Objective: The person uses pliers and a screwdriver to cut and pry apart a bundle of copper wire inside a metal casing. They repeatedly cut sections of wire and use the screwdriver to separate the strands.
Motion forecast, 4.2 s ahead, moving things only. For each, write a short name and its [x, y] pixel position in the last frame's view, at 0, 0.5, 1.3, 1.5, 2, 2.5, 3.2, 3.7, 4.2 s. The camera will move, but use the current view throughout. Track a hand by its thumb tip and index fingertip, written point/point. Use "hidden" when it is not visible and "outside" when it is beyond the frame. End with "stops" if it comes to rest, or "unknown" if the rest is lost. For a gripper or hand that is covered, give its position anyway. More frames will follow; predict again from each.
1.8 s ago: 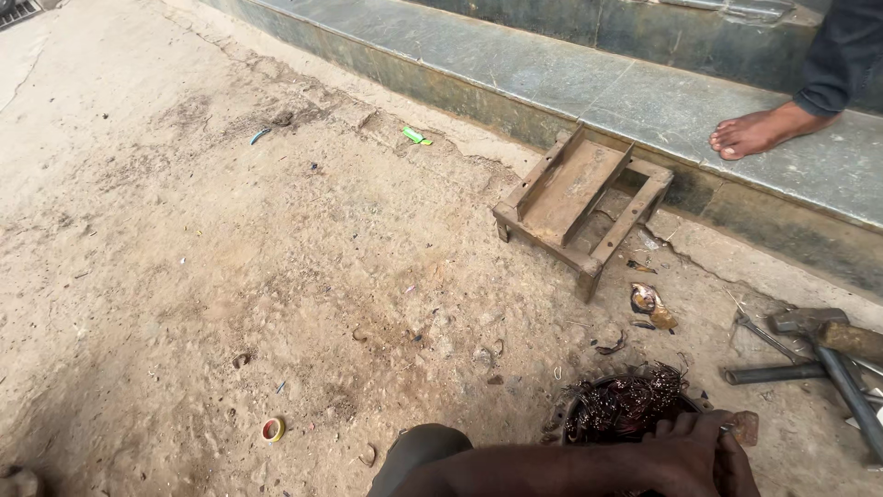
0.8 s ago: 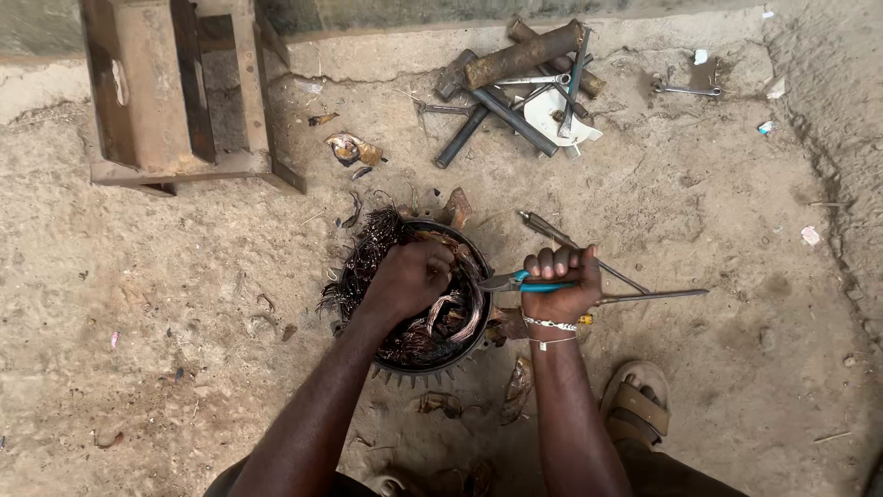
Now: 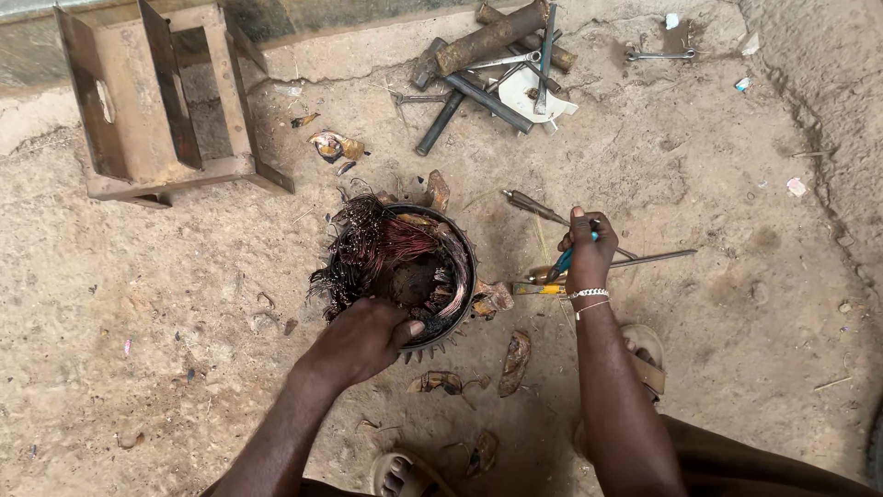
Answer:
round metal motor casing with copper wire: [404, 279] [381, 278] [375, 299] [389, 291] [389, 294] [399, 290] [392, 289] [399, 286] [402, 284]
teal-handled cutting pliers: [561, 264] [558, 251] [552, 231] stops
long screwdriver with amber handle: [614, 264] [614, 264] [666, 231] [627, 286] [465, 293] [450, 398] [613, 293] [622, 290] [592, 289]
left hand: [416, 325]/[401, 340] [394, 333]/[404, 306] [332, 230]/[311, 218] [337, 226]/[323, 233] [369, 257]/[346, 263] [378, 256]/[353, 257] stops
right hand: [572, 212]/[575, 226] [538, 266]/[527, 234] [725, 214]/[710, 219] [841, 334]/[738, 299] [489, 308]/[507, 306] [435, 410]/[455, 403] [741, 230]/[706, 260] [737, 235]/[723, 260] [691, 222]/[690, 245]

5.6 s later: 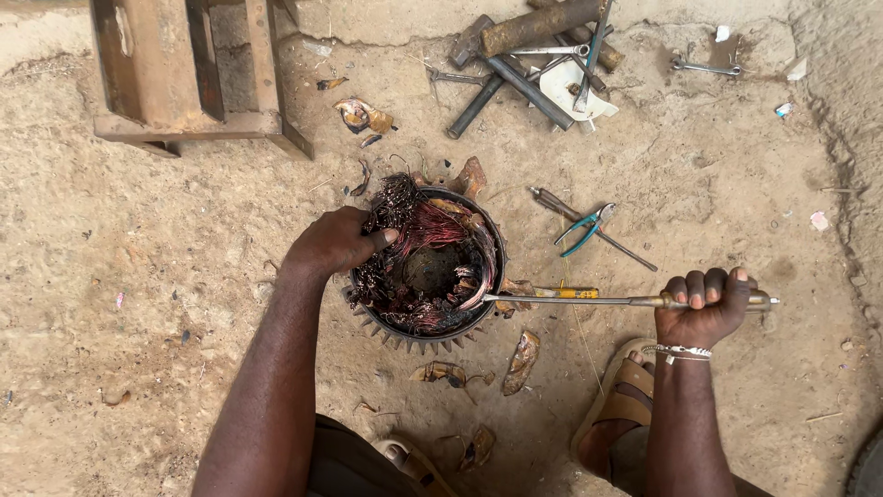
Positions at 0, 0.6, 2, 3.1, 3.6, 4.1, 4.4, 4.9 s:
long screwdriver with amber handle: [635, 300] [625, 255] [635, 274] [600, 327] [542, 289] [442, 228] [544, 280] [619, 314]
left hand: [397, 236]/[369, 232] [396, 235]/[364, 217] [399, 225]/[371, 213] [395, 237]/[364, 205] [398, 224]/[370, 206] [403, 231]/[371, 221] [396, 225]/[370, 210] [395, 228]/[368, 211]
right hand: [747, 268]/[735, 280] [705, 179]/[701, 202] [757, 236]/[728, 255] [712, 340]/[683, 342] [581, 278]/[572, 289] [427, 207]/[444, 226] [586, 231]/[587, 252] [759, 318]/[722, 328]

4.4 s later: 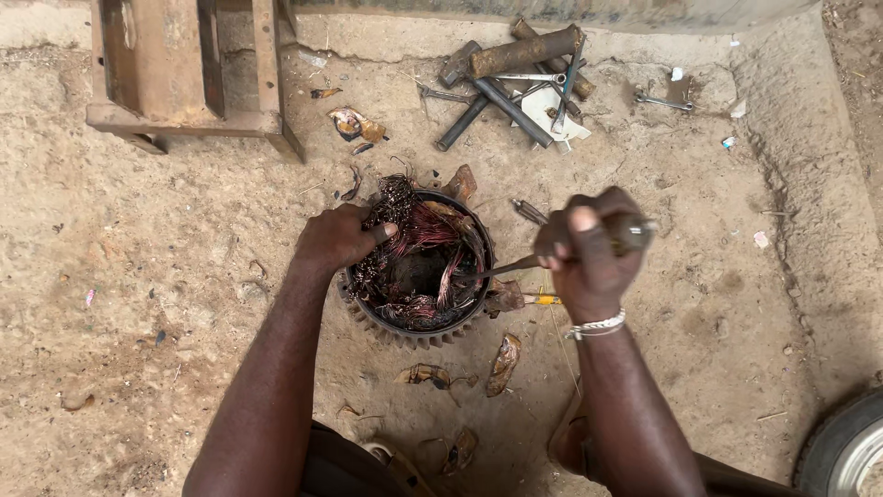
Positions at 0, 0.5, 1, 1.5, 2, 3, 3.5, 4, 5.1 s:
round metal motor casing with copper wire: [417, 266] [416, 264] [415, 267] [411, 265] [409, 264] [413, 263] [421, 278] [431, 282] [419, 284]
long screwdriver with amber handle: [549, 258] [603, 293] [604, 298] [576, 298] [487, 176] [591, 263] [474, 164] [464, 135] [609, 281]
left hand: [396, 225]/[367, 213] [395, 227]/[365, 214] [395, 229]/[361, 216] [391, 230]/[358, 218] [393, 233]/[362, 212] [371, 221]/[348, 209] [349, 191]/[371, 195] [364, 195]/[372, 196] [335, 302]/[343, 291]
right hand: [587, 213]/[585, 234] [722, 290]/[693, 303] [746, 308]/[707, 298] [692, 311]/[676, 306] [460, 139]/[477, 150] [699, 243]/[677, 242] [434, 69]/[449, 83] [445, 30]/[455, 38] [457, 181]/[453, 178]

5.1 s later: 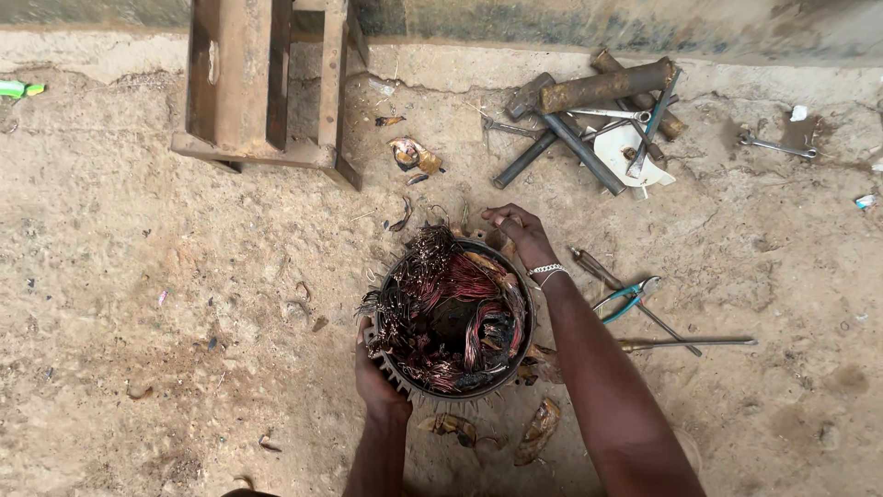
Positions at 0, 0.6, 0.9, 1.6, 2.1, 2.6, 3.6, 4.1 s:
round metal motor casing with copper wire: [448, 315] [438, 322] [450, 332] [458, 335] [441, 326] stops
teal-handled cutting pliers: [629, 295] [629, 295] [629, 295] [639, 298] [647, 283] [614, 327] [556, 325] [532, 311]
left hand: [354, 327]/[368, 314] [343, 331]/[368, 313] [358, 328]/[382, 304] [366, 315]/[362, 297] [281, 271]/[266, 255] [486, 319]/[490, 299] [552, 324]/[564, 305] [540, 267]/[539, 245]
right hand: [498, 215]/[494, 211] [506, 236]/[505, 235] [531, 246]/[524, 242] [619, 315]/[613, 293] [654, 280]/[660, 278] [658, 324]/[651, 325] [558, 344]/[562, 342] [554, 357]/[553, 358]

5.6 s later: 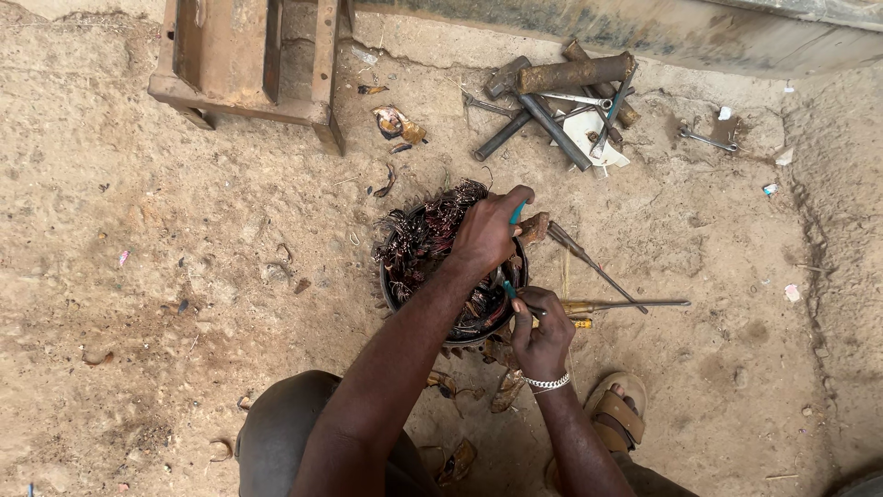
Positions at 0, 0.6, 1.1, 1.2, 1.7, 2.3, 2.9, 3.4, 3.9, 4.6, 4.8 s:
teal-handled cutting pliers: [508, 262] [510, 245] [513, 229] [504, 229] [476, 248] [494, 231] [489, 236] [504, 233] [508, 226] [494, 239] [502, 229]
left hand: [509, 230]/[527, 197] [530, 345]/[514, 215] [533, 305]/[506, 200] [537, 297]/[503, 196] [494, 230]/[492, 214] [524, 325]/[490, 195] [528, 306]/[482, 193] [556, 273]/[495, 212] [514, 229]/[503, 206] [528, 268]/[493, 199] [551, 258]/[501, 196]
right hand: [522, 296]/[523, 298] [511, 259]/[515, 232] [493, 258]/[511, 221] [487, 251]/[501, 218] [492, 232]/[481, 217] [486, 258]/[492, 215] [474, 249]/[496, 212] [572, 290]/[550, 227] [546, 203]/[496, 202] [569, 329]/[568, 317] [566, 335]/[568, 323]

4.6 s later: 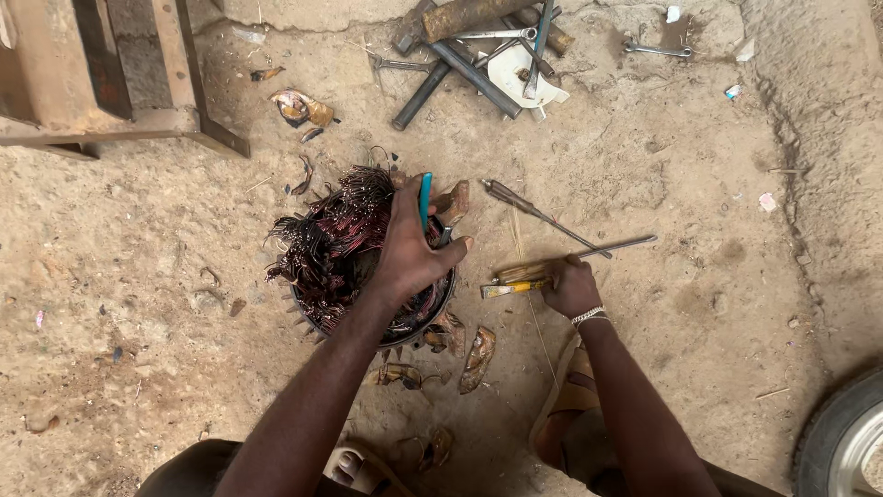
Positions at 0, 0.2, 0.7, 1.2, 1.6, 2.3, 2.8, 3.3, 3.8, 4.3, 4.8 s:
teal-handled cutting pliers: [430, 214] [437, 202] [449, 228] [473, 268] [464, 270] [472, 251] [449, 225] [434, 221] [475, 252] [531, 258] [444, 240]
left hand: [471, 241]/[423, 168] [494, 227]/[431, 163] [452, 194]/[465, 196] [499, 170]/[510, 172] [478, 174]/[485, 182] [515, 249]/[495, 182] [467, 250]/[452, 206] [466, 267]/[445, 196] [429, 251]/[426, 230] [384, 271]/[384, 260] [431, 251]/[439, 204]
right hand: [548, 280]/[546, 267] [543, 288]/[544, 275] [476, 243]/[469, 265] [531, 300]/[517, 324] [526, 284]/[516, 312] [498, 257]/[497, 238] [446, 222]/[445, 214] [417, 226]/[425, 214] [544, 210]/[522, 222] [554, 219]/[563, 237] [454, 246]/[444, 219]

